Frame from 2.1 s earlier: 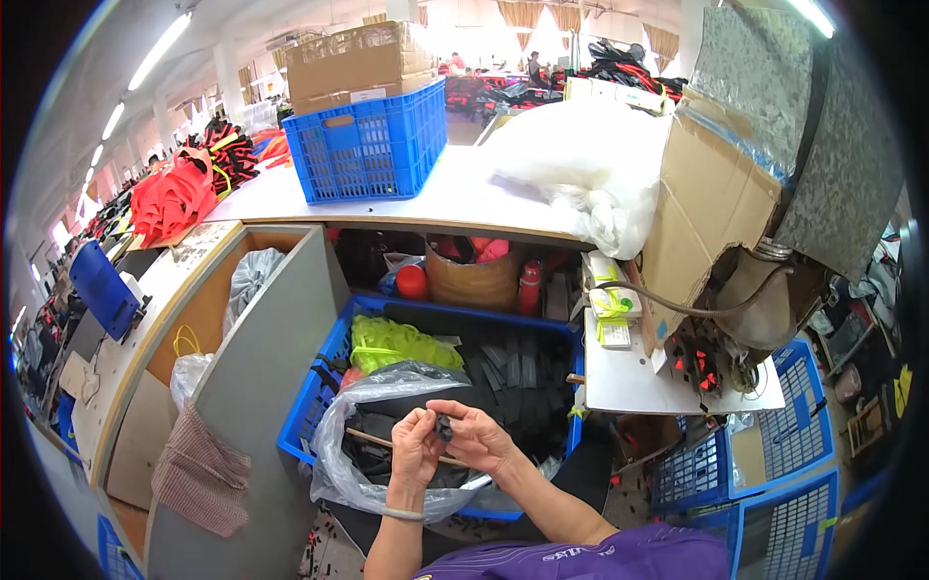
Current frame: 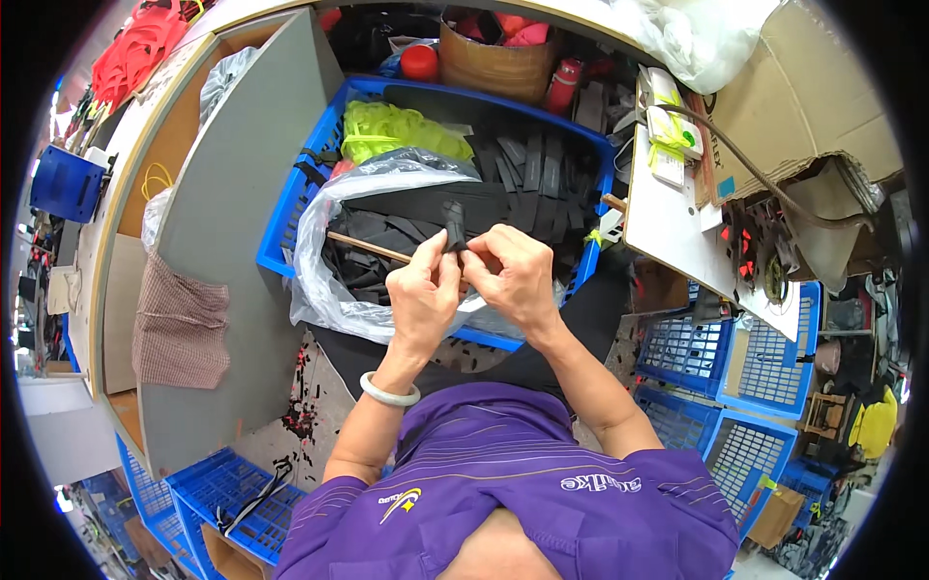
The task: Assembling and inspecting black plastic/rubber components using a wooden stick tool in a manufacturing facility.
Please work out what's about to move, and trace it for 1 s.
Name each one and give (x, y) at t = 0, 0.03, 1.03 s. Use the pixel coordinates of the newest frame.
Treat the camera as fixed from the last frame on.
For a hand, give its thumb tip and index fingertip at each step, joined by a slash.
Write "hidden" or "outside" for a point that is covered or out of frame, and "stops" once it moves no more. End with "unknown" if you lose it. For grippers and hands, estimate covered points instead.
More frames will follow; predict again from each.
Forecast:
small black fabric piece: (454, 228) (456, 228) (444, 248)
left hand: (448, 254)/(452, 230) (447, 255)/(452, 232) (424, 265)/(433, 233)
right hand: (473, 254)/(484, 252) (474, 253)/(484, 254) (470, 249)/(474, 235)

